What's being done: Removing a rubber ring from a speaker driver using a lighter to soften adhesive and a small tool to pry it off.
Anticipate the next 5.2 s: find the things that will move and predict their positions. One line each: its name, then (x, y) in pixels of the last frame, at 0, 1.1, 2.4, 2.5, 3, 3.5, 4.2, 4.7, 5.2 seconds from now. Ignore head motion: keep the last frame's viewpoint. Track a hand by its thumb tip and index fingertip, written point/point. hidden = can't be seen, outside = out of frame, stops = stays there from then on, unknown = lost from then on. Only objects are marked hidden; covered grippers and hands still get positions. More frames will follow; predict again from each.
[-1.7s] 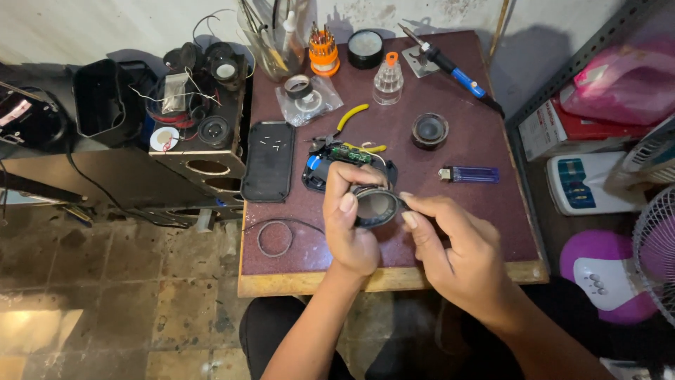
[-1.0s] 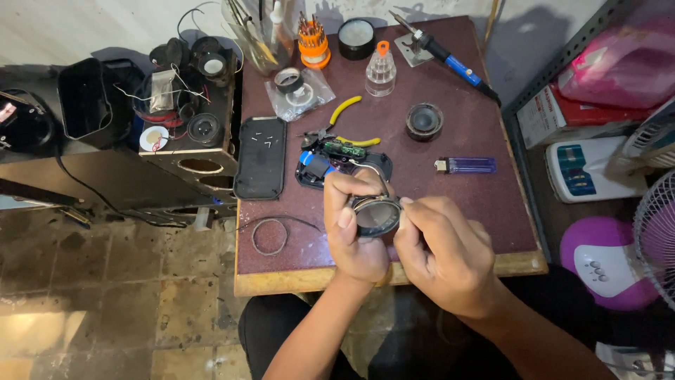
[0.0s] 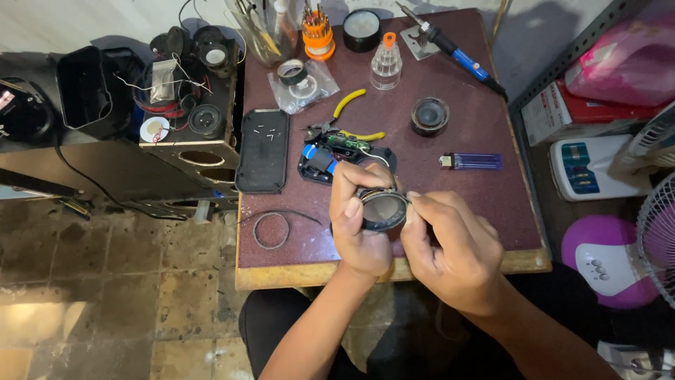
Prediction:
slim metal utility knife: (409, 202) (409, 201) (439, 225) (440, 226) (438, 227) (411, 203) (414, 204) stops

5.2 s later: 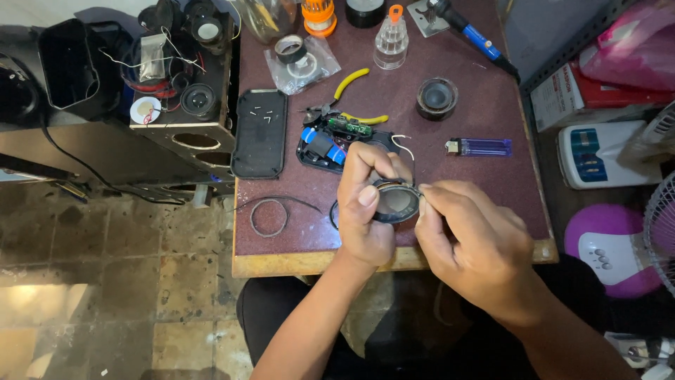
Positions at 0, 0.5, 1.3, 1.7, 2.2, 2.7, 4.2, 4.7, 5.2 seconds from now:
black speaker driver with silver cone: (395, 202) (396, 202) (387, 187) (387, 186) (381, 173) (383, 176) (388, 186) (388, 181) (393, 165)
slim metal utility knife: (422, 196) (422, 196) (418, 183) (419, 182) (429, 174) (420, 177) (461, 229) (422, 181) (424, 181)
left hand: (371, 190)/(388, 181) (371, 189)/(388, 180) (368, 167)/(385, 165) (367, 165)/(389, 163) (358, 152)/(377, 147) (361, 157)/(380, 153) (364, 167)/(386, 163) (362, 161)/(385, 156) (362, 151)/(398, 140)
right hand: (428, 199)/(423, 192) (428, 199)/(424, 192) (420, 192)/(421, 182) (425, 190)/(424, 183) (432, 177)/(435, 174) (421, 180)/(426, 177) (423, 187)/(424, 191) (424, 189)/(430, 187) (430, 189)/(434, 182)

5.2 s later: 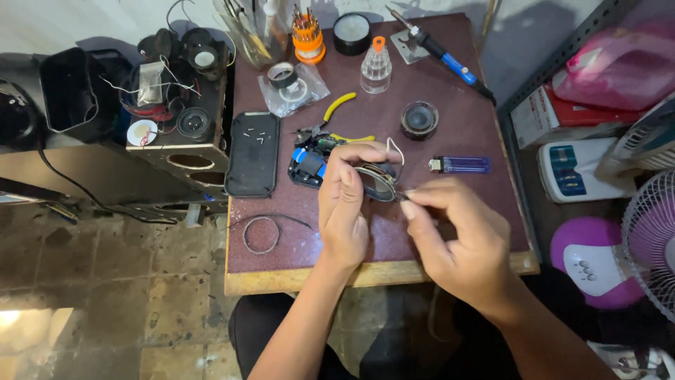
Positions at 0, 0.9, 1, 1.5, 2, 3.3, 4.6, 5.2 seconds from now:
black speaker driver with silver cone: (376, 183) (381, 211) (377, 211) (361, 201) (360, 179) (344, 180) (363, 182) (360, 179)
slim metal utility knife: (406, 197) (449, 237) (444, 234) (426, 222) (436, 208) (414, 211) stops
purple lighter: (460, 165) (460, 165) (460, 165) (460, 165) (460, 165) (456, 169) (428, 194) (426, 201)
left hand: (346, 171)/(380, 160) (361, 196)/(402, 166) (353, 207)/(406, 172) (337, 202)/(378, 175) (318, 158)/(381, 160) (300, 151)/(369, 153) (329, 147)/(380, 151) (325, 151)/(368, 141)
right hand: (411, 205)/(414, 198) (406, 192)/(411, 195) (401, 196)/(397, 194) (379, 206)/(376, 186) (387, 178)/(382, 173) (449, 179)/(451, 161) (418, 177)/(407, 159) (414, 187)/(406, 173)

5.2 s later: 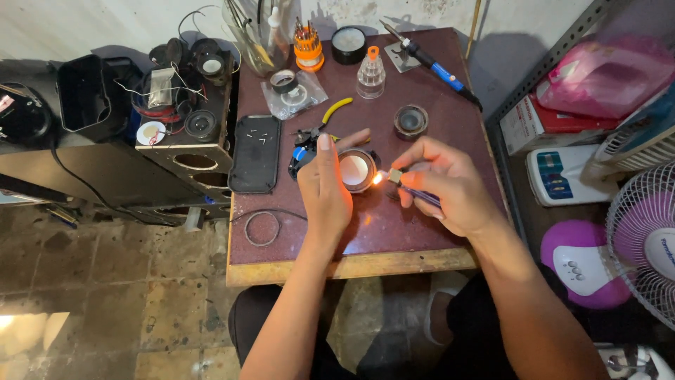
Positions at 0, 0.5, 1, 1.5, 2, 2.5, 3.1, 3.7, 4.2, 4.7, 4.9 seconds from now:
black speaker driver with silver cone: (355, 170) (356, 170) (374, 181) (368, 177) (366, 177) (361, 172) (353, 161) (346, 162) (335, 170) stops
slim metal utility knife: (401, 182) (401, 182) (401, 182) (401, 182) (401, 182) (401, 182) (401, 182) (397, 172) (359, 173) (349, 173) (350, 172)
purple lighter: (417, 190) (415, 196) (427, 184) (427, 194) (427, 187) (420, 181) (444, 167) stops
left hand: (323, 143)/(363, 135) (324, 143)/(365, 134) (351, 144)/(387, 136) (342, 146)/(377, 137) (342, 143)/(381, 133) (332, 146)/(369, 134) (322, 142)/(366, 135) (312, 143)/(359, 135) (292, 162)/(337, 139) stops
right hand: (406, 178)/(398, 166) (401, 187)/(394, 174) (417, 175)/(408, 163) (415, 186)/(405, 174) (416, 178)/(407, 163) (415, 175)/(405, 156) (432, 174)/(429, 155) (403, 181)/(411, 172) (381, 196)/(375, 170) (380, 193)/(369, 179) (380, 192)/(369, 176)

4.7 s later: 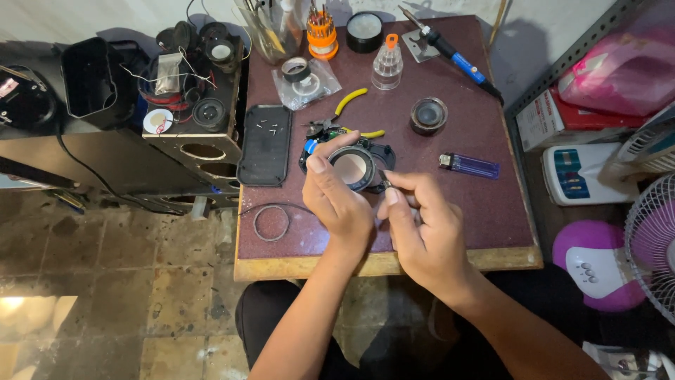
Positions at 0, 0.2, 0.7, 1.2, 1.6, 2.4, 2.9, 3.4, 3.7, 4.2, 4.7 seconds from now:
black speaker driver with silver cone: (351, 168) (352, 168) (353, 168) (362, 174) (365, 174) (373, 171) stops
slim metal utility knife: (388, 185) (390, 183) (394, 180) (406, 177) (405, 176) (420, 169) (400, 171) (407, 167) (400, 169) (413, 170) (416, 168)
left hand: (306, 159)/(354, 134) (307, 159)/(355, 135) (308, 162)/(354, 135) (318, 174)/(363, 143) (322, 171)/(368, 145) (331, 159)/(381, 141) (334, 156)/(384, 141) (338, 155)/(386, 143) (331, 159)/(381, 143) stops
right hand: (397, 192)/(386, 177) (398, 192)/(386, 174) (394, 192)/(385, 174) (398, 187)/(392, 176) (402, 184)/(394, 178) (410, 180)/(402, 174) (409, 181)/(401, 173) (413, 180)/(404, 174) (408, 180)/(398, 174) (411, 187)/(402, 180) (410, 188)/(400, 180)

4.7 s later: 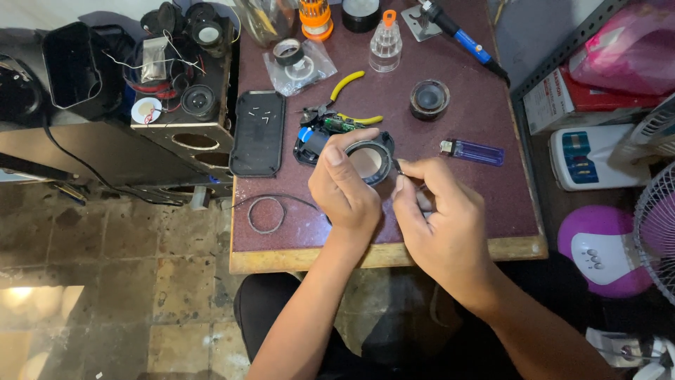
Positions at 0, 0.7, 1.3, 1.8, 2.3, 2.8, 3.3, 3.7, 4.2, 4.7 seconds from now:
black speaker driver with silver cone: (367, 163) (374, 166) (381, 166) (374, 166) (350, 160) (350, 161) (360, 163) (358, 164) (357, 172) (362, 173)
slim metal utility knife: (399, 169) (402, 168) (421, 162) (407, 176) (385, 184) (392, 180) stops
left hand: (322, 151)/(374, 132) (328, 150)/(382, 138) (343, 153)/(392, 135) (334, 159)/(370, 139) (284, 167)/(359, 106) (288, 169)/(372, 127) (303, 177)/(382, 132) (292, 177)/(377, 122) (297, 163)/(375, 138) (309, 155)/(384, 134)
right hand: (408, 178)/(397, 170) (409, 175)/(403, 167) (427, 173)/(424, 161) (413, 185)/(410, 169) (390, 197)/(386, 173) (396, 193)/(395, 172) (401, 189)/(398, 167) (398, 190)/(397, 170) (397, 191)/(391, 174) (404, 188)/(397, 170)

